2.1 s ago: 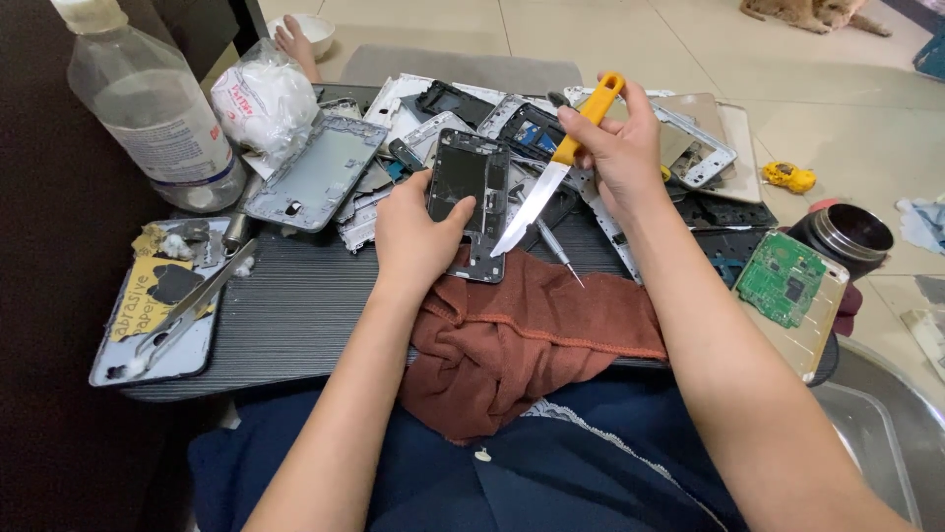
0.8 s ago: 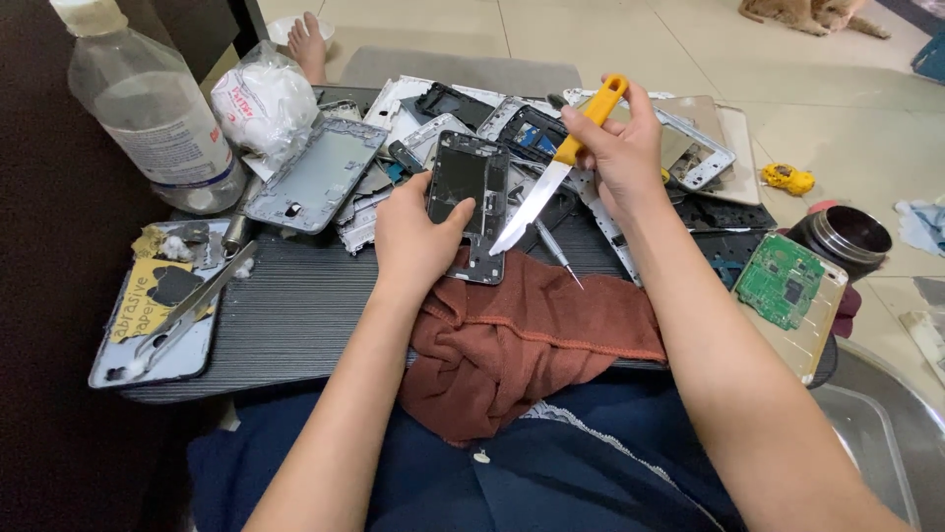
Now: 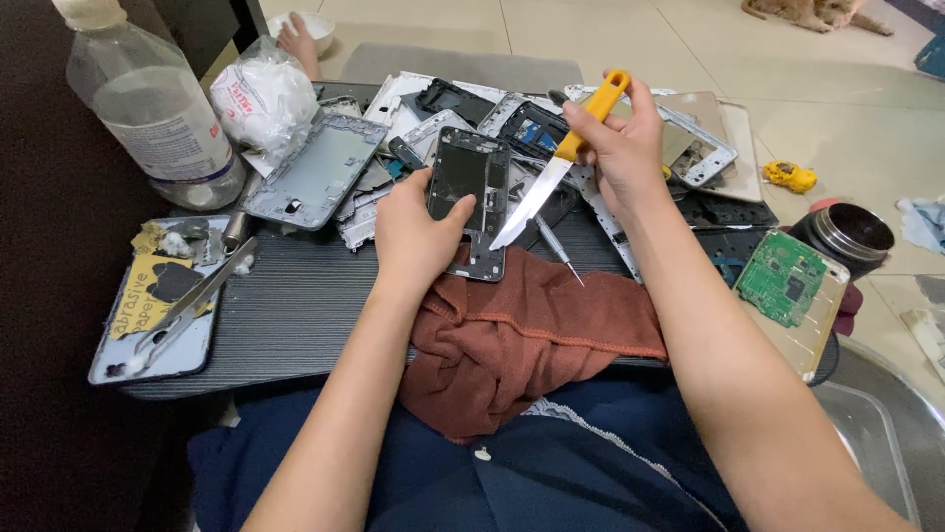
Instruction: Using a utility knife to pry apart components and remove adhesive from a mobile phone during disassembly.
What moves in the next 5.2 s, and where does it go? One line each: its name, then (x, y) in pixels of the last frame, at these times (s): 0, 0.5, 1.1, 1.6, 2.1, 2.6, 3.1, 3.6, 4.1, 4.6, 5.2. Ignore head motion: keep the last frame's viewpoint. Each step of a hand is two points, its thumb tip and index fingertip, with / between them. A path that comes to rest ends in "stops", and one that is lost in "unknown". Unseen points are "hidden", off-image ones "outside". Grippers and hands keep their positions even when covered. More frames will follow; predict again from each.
right hand: (573, 110)/(603, 69) (565, 118)/(594, 76) (565, 119)/(593, 75) (569, 117)/(598, 76) (562, 122)/(589, 78) (556, 123)/(584, 78) (560, 118)/(589, 78) (564, 117)/(592, 74) (556, 126)/(584, 80) (565, 121)/(594, 81) (565, 122)/(593, 80)

